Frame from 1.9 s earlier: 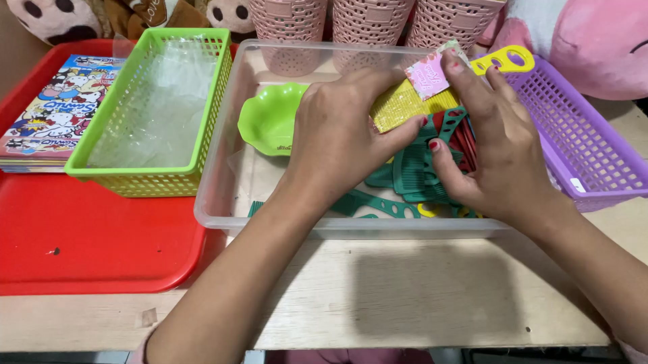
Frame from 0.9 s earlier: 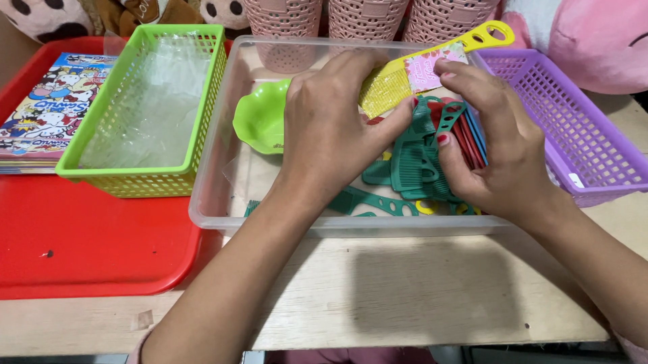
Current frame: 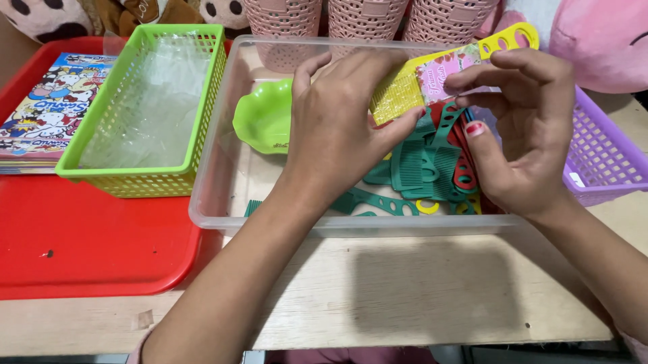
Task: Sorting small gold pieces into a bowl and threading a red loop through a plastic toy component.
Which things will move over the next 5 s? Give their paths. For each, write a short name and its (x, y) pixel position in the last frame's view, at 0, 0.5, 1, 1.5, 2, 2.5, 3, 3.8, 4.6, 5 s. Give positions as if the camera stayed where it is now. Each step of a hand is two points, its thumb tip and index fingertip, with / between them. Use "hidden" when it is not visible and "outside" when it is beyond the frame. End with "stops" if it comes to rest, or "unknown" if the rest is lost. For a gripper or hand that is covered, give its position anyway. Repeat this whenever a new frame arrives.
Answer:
yellow plastic comb: (417, 77) (417, 80) (411, 100) (456, 61) (451, 65) (448, 55) (438, 70) (421, 78) (402, 87) (398, 100)
pink floral label card: (447, 75) (449, 79) (439, 80) (425, 74) (420, 76) (414, 69) (409, 86) (393, 99) hidden hidden
clear plastic sleeve: (393, 99) (395, 100) (398, 108) (390, 100) (389, 98) (381, 93) (381, 106) (389, 109) (396, 112) (397, 120)
left hand: (418, 112)/(410, 58) (417, 112)/(412, 58) (425, 119)/(419, 67) (422, 107)/(412, 55) (423, 107)/(409, 57) (419, 99)/(404, 54) (414, 110)/(399, 69) (415, 115)/(401, 69) (413, 120)/(401, 74) (416, 125)/(416, 76)
right hand: (472, 120)/(500, 65) (472, 112)/(497, 65) (474, 115)/(497, 66) (430, 158)/(464, 69) (452, 134)/(551, 55) (473, 105)/(577, 5) (456, 109)/(520, 15) (446, 121)/(473, 37) (424, 146)/(423, 75) (434, 136)/(413, 93)

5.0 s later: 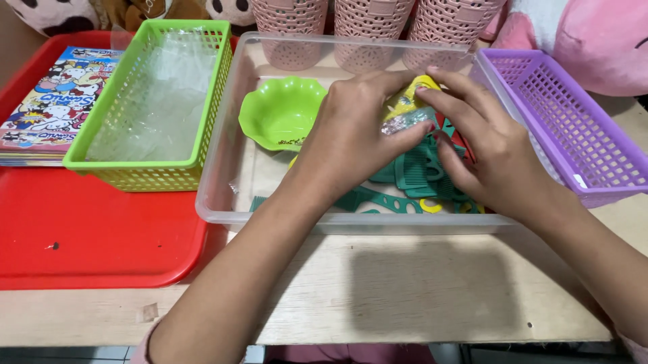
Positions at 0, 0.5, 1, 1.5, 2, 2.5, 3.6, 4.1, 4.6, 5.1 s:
yellow plastic comb: (407, 99) (423, 120) (427, 118) (428, 123) (442, 142) (437, 145) (440, 112) (441, 112) (446, 107) (449, 102)
clear plastic sleeve: (405, 119) (431, 127) (433, 124) (433, 129) (450, 149) (447, 147) (447, 113) (448, 112) (450, 110) (451, 103)
left hand: (424, 124)/(425, 75) (423, 164)/(425, 109) (429, 148)/(436, 112) (431, 144)/(438, 113) (425, 167)/(445, 133) (422, 169)/(429, 132) (406, 127)/(409, 133) (410, 127)/(407, 136) (410, 130)/(401, 140) (407, 120)/(401, 135)
right hand: (441, 135)/(422, 92) (470, 100)/(468, 89) (476, 120)/(488, 100) (456, 147)/(475, 120) (503, 164)/(514, 156) (493, 160)/(504, 149) (469, 122)/(486, 117) (472, 127)/(498, 95) (487, 114)/(493, 89) (480, 116)/(527, 78)

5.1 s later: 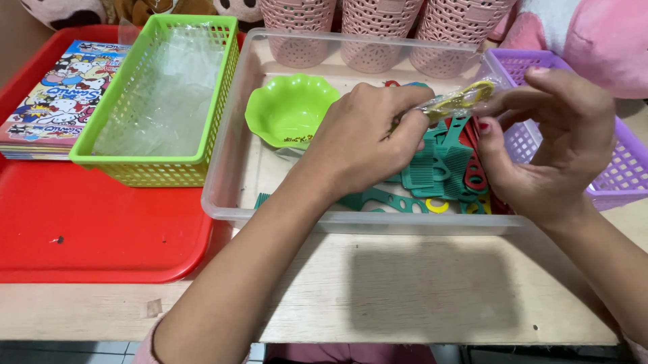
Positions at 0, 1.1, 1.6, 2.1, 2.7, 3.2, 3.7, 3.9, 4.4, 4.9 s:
yellow plastic comb: (456, 102) (468, 103) (460, 108) (407, 129) (433, 99) (435, 135) (387, 186) stops
clear plastic sleeve: (458, 103) (480, 96) (488, 99) (480, 105) (478, 82) (459, 124) (400, 177) stops
green scalloped bowl: (292, 111) (292, 111) (292, 111) (292, 111) (292, 111) (292, 111) (320, 107) (315, 109) (356, 132) (355, 143)
left hand: (414, 120)/(407, 134) (434, 116)/(435, 122) (439, 111)/(434, 122) (445, 117)/(429, 131) (416, 121)/(461, 75) (428, 166)/(457, 103) (330, 103)/(316, 81) (312, 122)/(299, 101) (342, 164)/(331, 130) (330, 136)/(323, 127)
right hand: (487, 116)/(537, 78) (508, 101)/(535, 71) (507, 112)/(515, 87) (474, 124)/(462, 110) (495, 94)/(509, 74) (465, 115)/(459, 97) (450, 156)/(450, 148) (438, 155)/(442, 137) (434, 152)/(435, 131) (373, 157)/(357, 154)

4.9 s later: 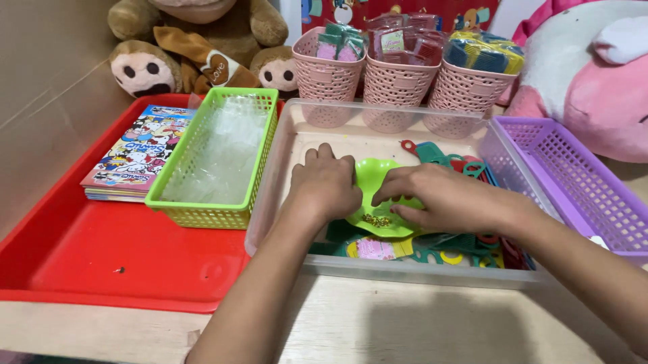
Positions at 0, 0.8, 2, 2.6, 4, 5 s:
left hand: (354, 189)/(347, 180) (367, 173)/(371, 176) (391, 141)/(399, 136) (389, 135)/(397, 136) (398, 138)/(397, 141) (404, 136)/(405, 133)
right hand: (392, 210)/(378, 206) (392, 199)/(386, 198) (405, 148)/(395, 142) (408, 131)/(413, 130) (410, 139)/(413, 139) (412, 132)/(414, 131)

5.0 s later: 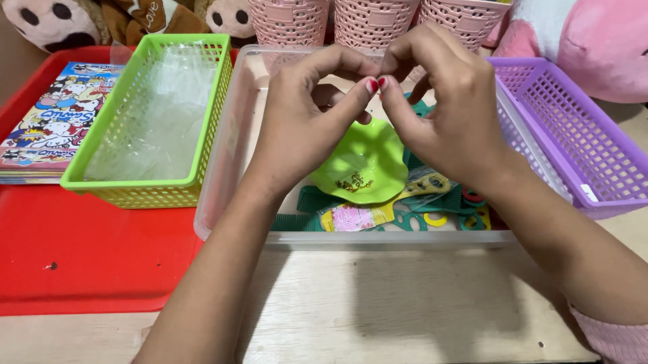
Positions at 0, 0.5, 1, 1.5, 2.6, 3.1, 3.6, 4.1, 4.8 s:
small gold safety pin: (378, 80) (374, 81) (377, 80) (383, 105) hidden (376, 87) (371, 113) (371, 88) (379, 95)
left hand: (379, 81)/(381, 77) (361, 85)/(362, 83) (373, 79)/(372, 85) (378, 104)/(381, 107) (372, 94)/(370, 97) (370, 84)/(360, 95) (370, 117)/(366, 125) (365, 80)/(359, 95) (372, 90)/(364, 100)
right hand: (390, 75)/(392, 73) (388, 79)/(373, 74) (384, 78)/(385, 70) (387, 107)/(391, 101) (383, 104)/(389, 100) (379, 87)/(384, 84) (370, 117)/(373, 115) (375, 92)/(378, 95) (383, 98)/(384, 98)

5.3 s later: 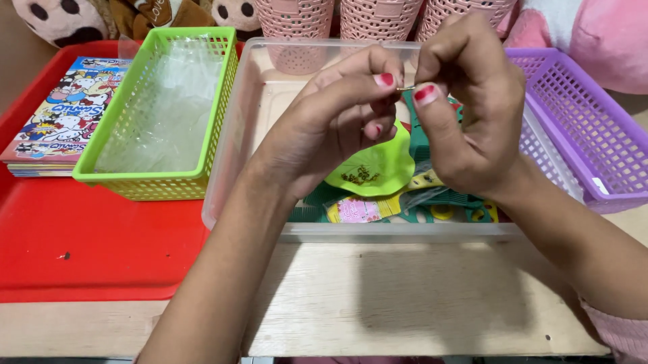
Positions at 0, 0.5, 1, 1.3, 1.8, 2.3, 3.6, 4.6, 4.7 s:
green scalloped bowl: (370, 162) (370, 162) (370, 162) (370, 162) (370, 162) (370, 162) (370, 162) (360, 154) (360, 153)
small gold safety pin: (406, 88) (409, 89) (416, 84) (412, 80) (400, 80) (385, 74) (386, 77) hidden hidden
left hand: (394, 82)/(386, 89) (401, 94)/(396, 97) (406, 103)/(405, 103) (404, 85)/(404, 83) (397, 80)/(387, 76) (368, 74)/(367, 81) (371, 78)/(365, 90) (317, 154)/(310, 141) (308, 148)/(314, 137)
right hand: (426, 81)/(429, 79) (421, 88)/(426, 86) (430, 82)/(421, 54) (422, 70)/(424, 65) (404, 68)/(410, 71) (391, 63)/(405, 74) (395, 67)/(412, 75) (370, 154)/(380, 153) (379, 152)/(388, 153)

